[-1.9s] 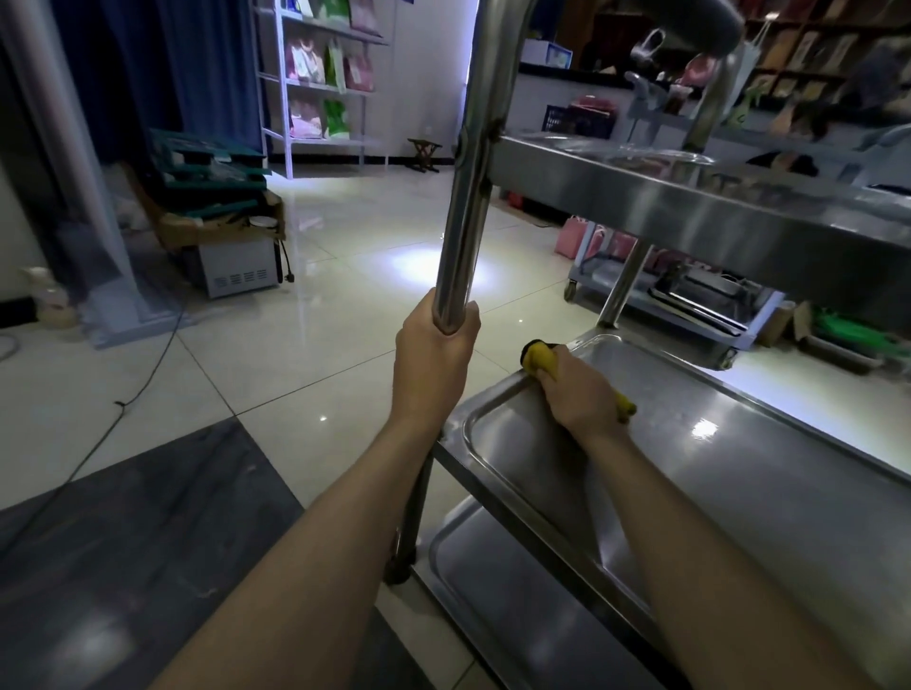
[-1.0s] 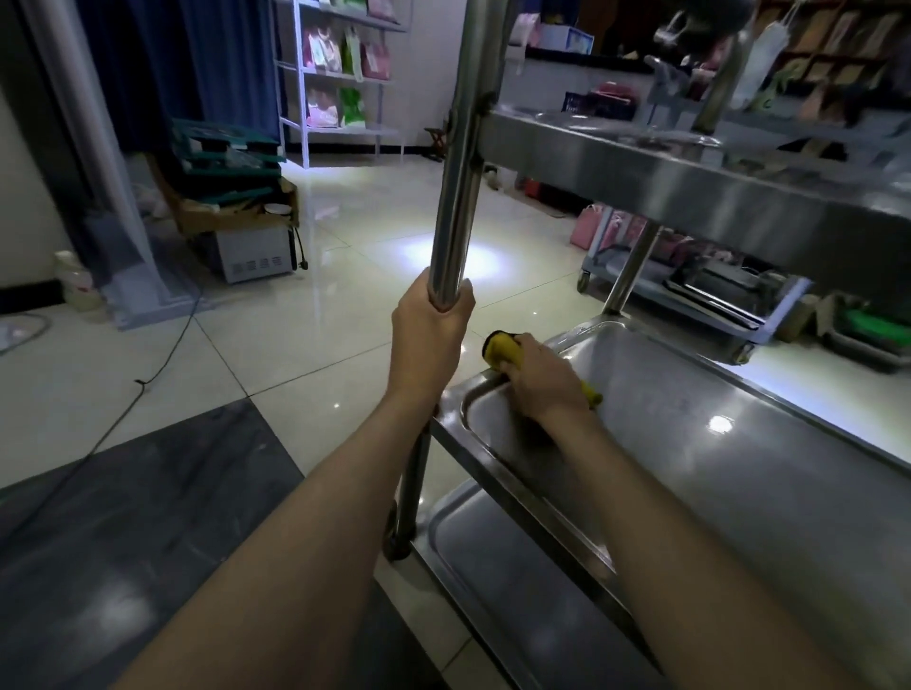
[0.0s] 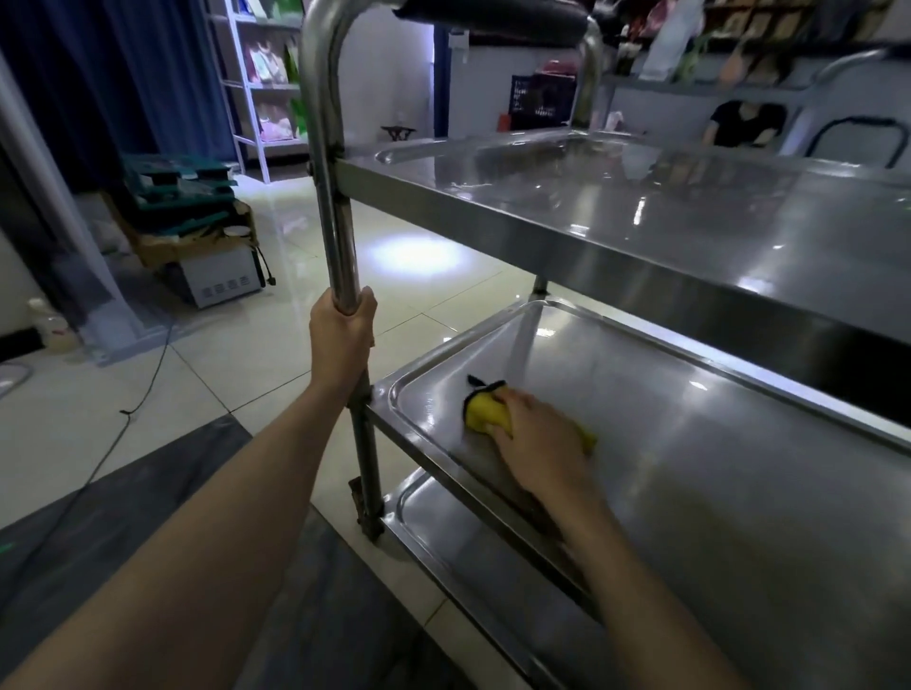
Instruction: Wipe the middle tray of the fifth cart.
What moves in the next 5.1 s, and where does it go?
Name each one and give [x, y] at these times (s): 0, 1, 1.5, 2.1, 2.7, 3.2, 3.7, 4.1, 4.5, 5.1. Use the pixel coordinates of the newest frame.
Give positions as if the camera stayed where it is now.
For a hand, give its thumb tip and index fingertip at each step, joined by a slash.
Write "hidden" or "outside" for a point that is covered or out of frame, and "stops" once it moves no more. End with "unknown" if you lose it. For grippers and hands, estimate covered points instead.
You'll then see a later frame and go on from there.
yellow cleaning cloth with black trim: [501, 415] [534, 425] [619, 458] [441, 455] [479, 486] [539, 541] [586, 538] [858, 554] [775, 482] [788, 534]
left hand: [371, 290]/[364, 304] [371, 290]/[365, 296] [376, 287]/[347, 293] [373, 310]/[354, 308] [431, 423]/[432, 395] [451, 439]/[445, 404] [525, 467]/[514, 422] [580, 496]/[563, 432] [579, 489]/[552, 423] [558, 490]/[535, 423]
right hand: [488, 421]/[499, 391] [517, 424]/[538, 398] [598, 447]/[617, 427] [421, 464]/[435, 431] [460, 490]/[474, 453] [520, 556]/[531, 501] [570, 547]/[580, 493] [836, 541]/[867, 526] [762, 483]/[779, 462] [762, 535]/[782, 503]

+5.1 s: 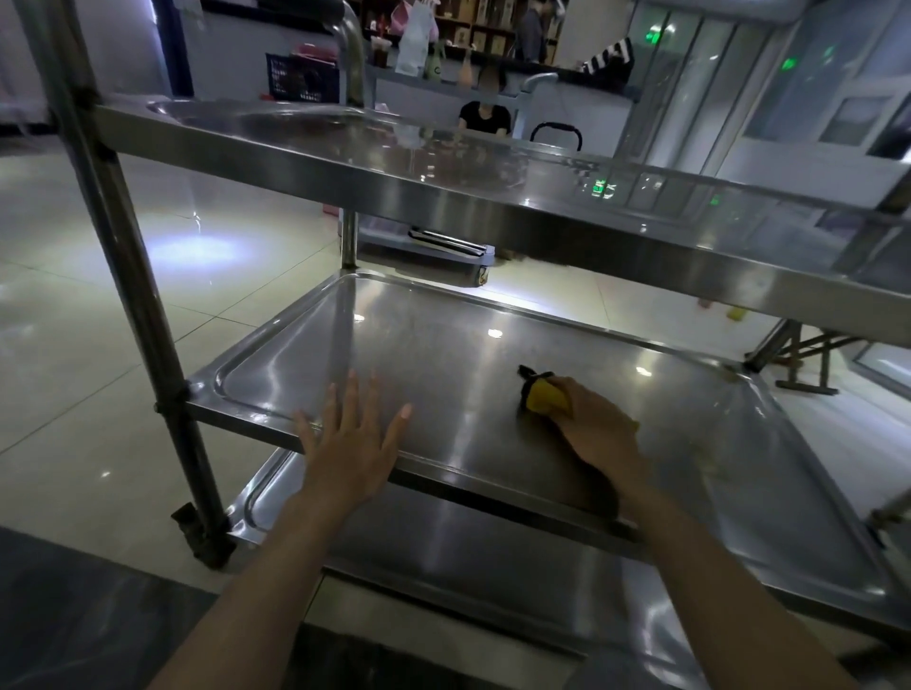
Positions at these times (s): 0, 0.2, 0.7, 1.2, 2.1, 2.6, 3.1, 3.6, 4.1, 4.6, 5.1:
yellow cleaning cloth with black trim: [555, 400] [632, 403] [469, 434] [457, 452] [770, 525] [670, 468] [750, 422] [602, 385] [647, 403] [770, 452] [779, 494]
left hand: [402, 416]/[370, 372] [403, 415]/[373, 370] [391, 410]/[378, 369] [393, 412]/[363, 372] [557, 441]/[524, 406] [573, 435]/[544, 396] [576, 436]/[540, 399] [584, 438]/[545, 396] [577, 438]/[540, 396] [582, 438]/[543, 399] [565, 474]/[555, 416]
right hand: [541, 405]/[549, 382] [613, 399]/[628, 394] [458, 446]/[459, 408] [444, 461]/[448, 418] [757, 525]/[755, 494] [662, 472]/[662, 439] [745, 422]/[754, 406] [599, 391]/[601, 362] [642, 410]/[643, 384] [767, 449]/[768, 446] [768, 480]/[773, 465]

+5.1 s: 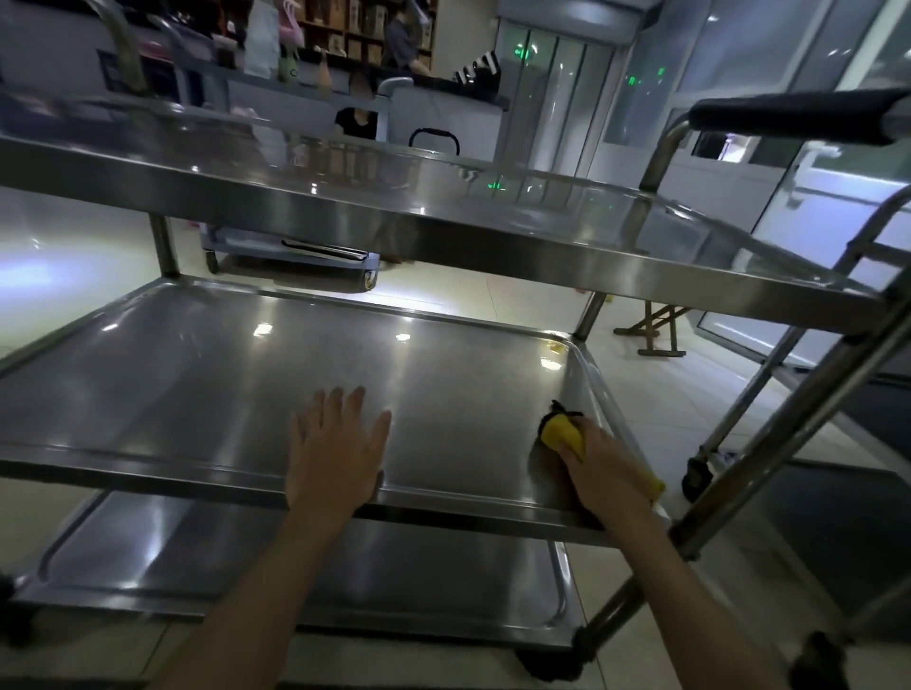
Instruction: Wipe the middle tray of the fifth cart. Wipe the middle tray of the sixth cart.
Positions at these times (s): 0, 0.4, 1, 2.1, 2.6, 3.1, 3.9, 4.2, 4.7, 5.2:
yellow cleaning cloth with black trim: [572, 441] [521, 421] [400, 488] hidden outside outside [675, 62] [573, 59] [468, 40] [454, 63]
left hand: [382, 457]/[364, 401] [379, 413]/[359, 393] [307, 432]/[325, 436] unknown
right hand: [558, 429]/[572, 417] [506, 421]/[519, 405] [386, 490]/[392, 483] unknown

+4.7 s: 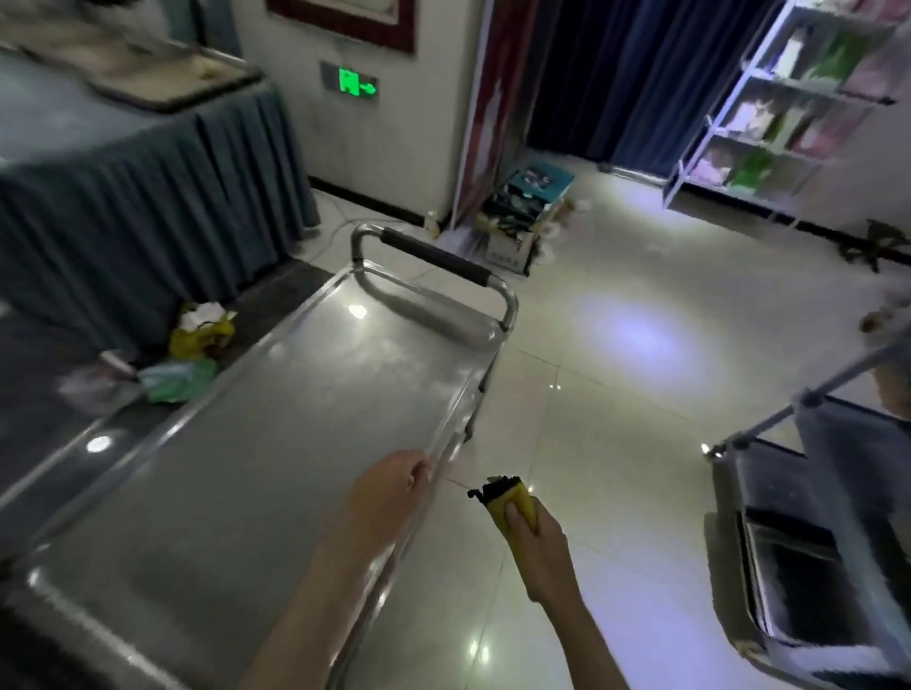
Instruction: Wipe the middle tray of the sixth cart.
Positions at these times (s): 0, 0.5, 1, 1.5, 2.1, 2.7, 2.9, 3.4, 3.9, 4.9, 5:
yellow cleaning cloth with black trim: [510, 508] [500, 499] [406, 576] [343, 633] [277, 670] [254, 631] [269, 661] [356, 643] outside [362, 627] [365, 647]
left hand: [421, 468]/[425, 477] [393, 525]/[401, 530] outside outside outside outside outside outside outside outside outside
right hand: [508, 510]/[502, 514] [497, 499]/[494, 499] [404, 582]/[408, 585] [351, 643]/[336, 630] outside/[260, 676] [232, 673]/[219, 650] [261, 689]/[246, 674] [363, 660]/[338, 646] outside [363, 633]/[353, 619] [365, 651]/[358, 645]

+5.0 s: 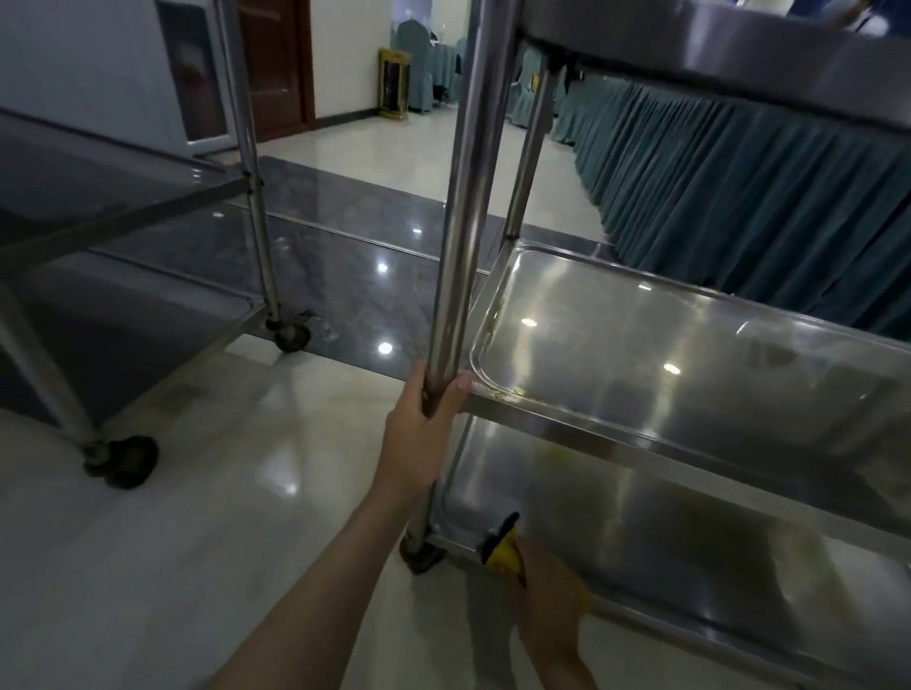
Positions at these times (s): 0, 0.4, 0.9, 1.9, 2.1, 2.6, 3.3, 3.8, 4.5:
yellow cleaning cloth with black trim: [510, 556] [471, 520] [547, 538] [522, 382] [596, 400] [494, 396] [555, 536] [528, 563] [533, 562]
left hand: [465, 377]/[463, 376] [465, 377]/[462, 379] [464, 375]/[461, 372] [454, 389]/[458, 377] [456, 388]/[457, 381] [455, 386]/[461, 368] [509, 552]/[514, 528] [531, 551]/[514, 509] [529, 543]/[515, 523]
right hand: [506, 554]/[507, 543] [468, 523]/[468, 525] [532, 524]/[530, 502] [505, 364]/[523, 374] [580, 390]/[600, 402] [480, 392]/[487, 384] [561, 502]/[551, 509] [594, 529]/[571, 525] [547, 566]/[548, 548]

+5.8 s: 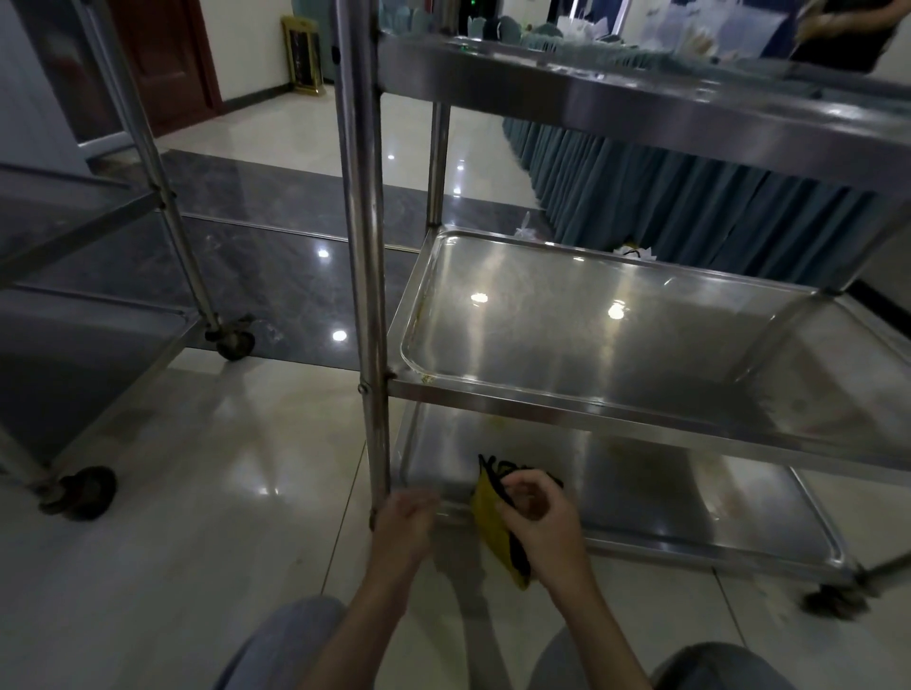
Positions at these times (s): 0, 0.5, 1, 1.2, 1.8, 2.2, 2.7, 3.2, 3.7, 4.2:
yellow cleaning cloth with black trim: [500, 518] [476, 535] [477, 553] [482, 551] [456, 560] [476, 562] [466, 550] [531, 406] [536, 382] [433, 320]
left hand: [436, 495]/[432, 496] [451, 493]/[475, 506] [464, 511]/[493, 529] [471, 515]/[475, 517] [437, 506]/[491, 514] [464, 523]/[488, 519] [467, 514]/[468, 503] [396, 296]/[350, 287] [396, 239]/[385, 252] [391, 236]/[383, 249]
right hand: [496, 507]/[503, 488] [465, 524]/[495, 526] [491, 546]/[492, 542] [506, 538]/[490, 512] [456, 538]/[455, 517] [483, 553]/[479, 473] [452, 534]/[459, 521] [515, 390]/[534, 367] [498, 369]/[529, 378] [428, 304]/[435, 296]

